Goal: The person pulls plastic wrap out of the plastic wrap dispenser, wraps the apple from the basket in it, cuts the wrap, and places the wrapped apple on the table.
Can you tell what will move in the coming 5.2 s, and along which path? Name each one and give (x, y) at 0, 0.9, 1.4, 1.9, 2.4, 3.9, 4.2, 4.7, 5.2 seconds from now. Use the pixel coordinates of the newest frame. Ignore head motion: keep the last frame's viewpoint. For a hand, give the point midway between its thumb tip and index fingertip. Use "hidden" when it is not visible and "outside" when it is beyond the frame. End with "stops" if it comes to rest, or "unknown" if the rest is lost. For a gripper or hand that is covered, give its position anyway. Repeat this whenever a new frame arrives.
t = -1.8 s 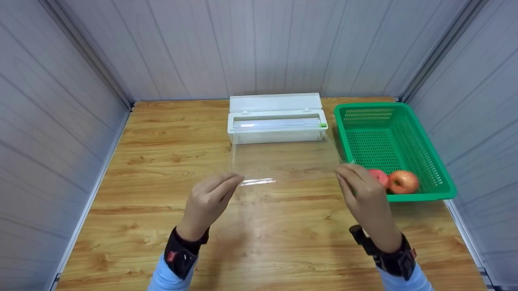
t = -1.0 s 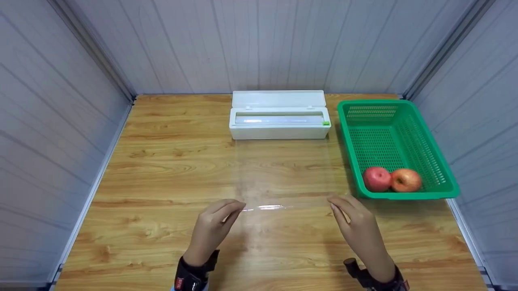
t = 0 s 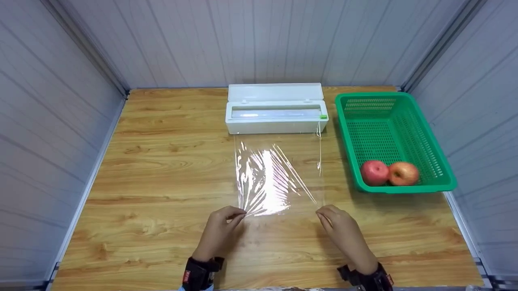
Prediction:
red apple: (375, 173) (375, 173) (375, 173) (375, 173) (375, 173) (375, 163) (372, 158) (340, 173) (294, 199)
right hand: (315, 213) (306, 222) (308, 222) (309, 224) (347, 192) (368, 158) (364, 156) (331, 174) (288, 197)

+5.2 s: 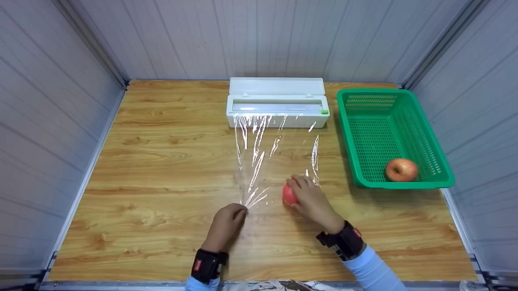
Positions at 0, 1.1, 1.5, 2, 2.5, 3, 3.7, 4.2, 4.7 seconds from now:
red apple: (294, 193) (286, 194) (288, 193) (288, 193) (288, 193) (288, 193) (288, 193) (288, 193) (288, 182)
left hand: (244, 210) (245, 209) (245, 208) (245, 208) (244, 208) (243, 210) (242, 202) (241, 193) (242, 184)
right hand: (287, 191) (280, 194) (306, 208) (314, 214) (316, 210) (315, 209) (317, 199) (316, 192) (316, 183)

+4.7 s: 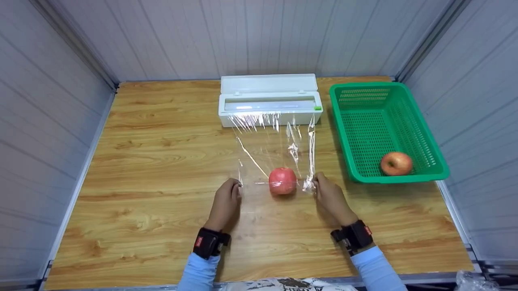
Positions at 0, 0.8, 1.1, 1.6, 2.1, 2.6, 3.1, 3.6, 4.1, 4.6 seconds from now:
red apple: (282, 181) (281, 173) (280, 172) (280, 168) (280, 166) stops
left hand: (237, 185) (238, 169) (236, 166) (236, 160) (238, 157) (238, 156) (237, 155) (236, 156) stops
right hand: (311, 180) (309, 167) (307, 164) (308, 158) (308, 153) (307, 152) (304, 151) (302, 152) (302, 155) (301, 156)

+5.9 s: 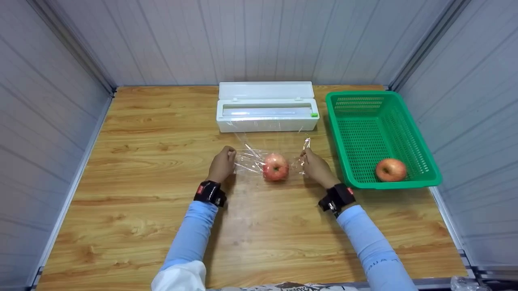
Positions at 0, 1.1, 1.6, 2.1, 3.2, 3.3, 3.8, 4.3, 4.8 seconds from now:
clear plastic wrap sheet: (270, 152) (270, 151) (271, 149) (274, 147) (271, 141) (272, 141) (282, 146) stops
red apple: (275, 167) (273, 168) (275, 169) (276, 165) (276, 156) stops
left hand: (233, 150) (266, 165) (275, 161) (273, 149) (271, 147) (271, 147) (276, 128) (285, 118) (299, 110)
right hand: (300, 155) (298, 156) (295, 152) (277, 163) (275, 146) (279, 139) (306, 121) stops

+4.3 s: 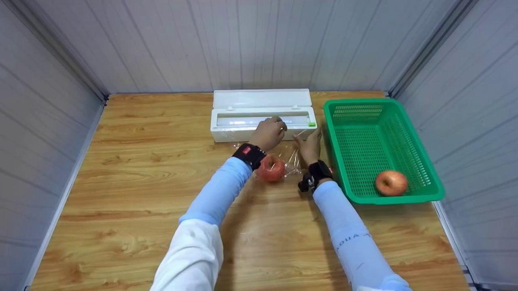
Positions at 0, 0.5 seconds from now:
left hand: (282, 128) (296, 120)

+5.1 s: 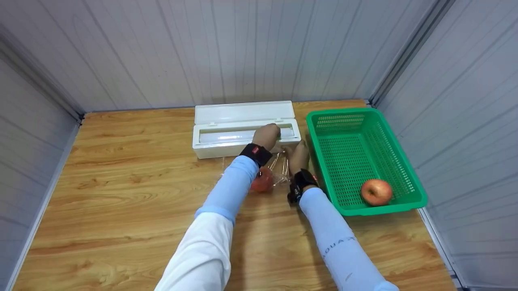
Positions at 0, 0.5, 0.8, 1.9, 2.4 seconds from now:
green slide cutter: (279, 137) (275, 138) (273, 138) (260, 140) (255, 140)
left hand: (275, 137) (273, 137) (271, 137) (259, 138) (253, 138)

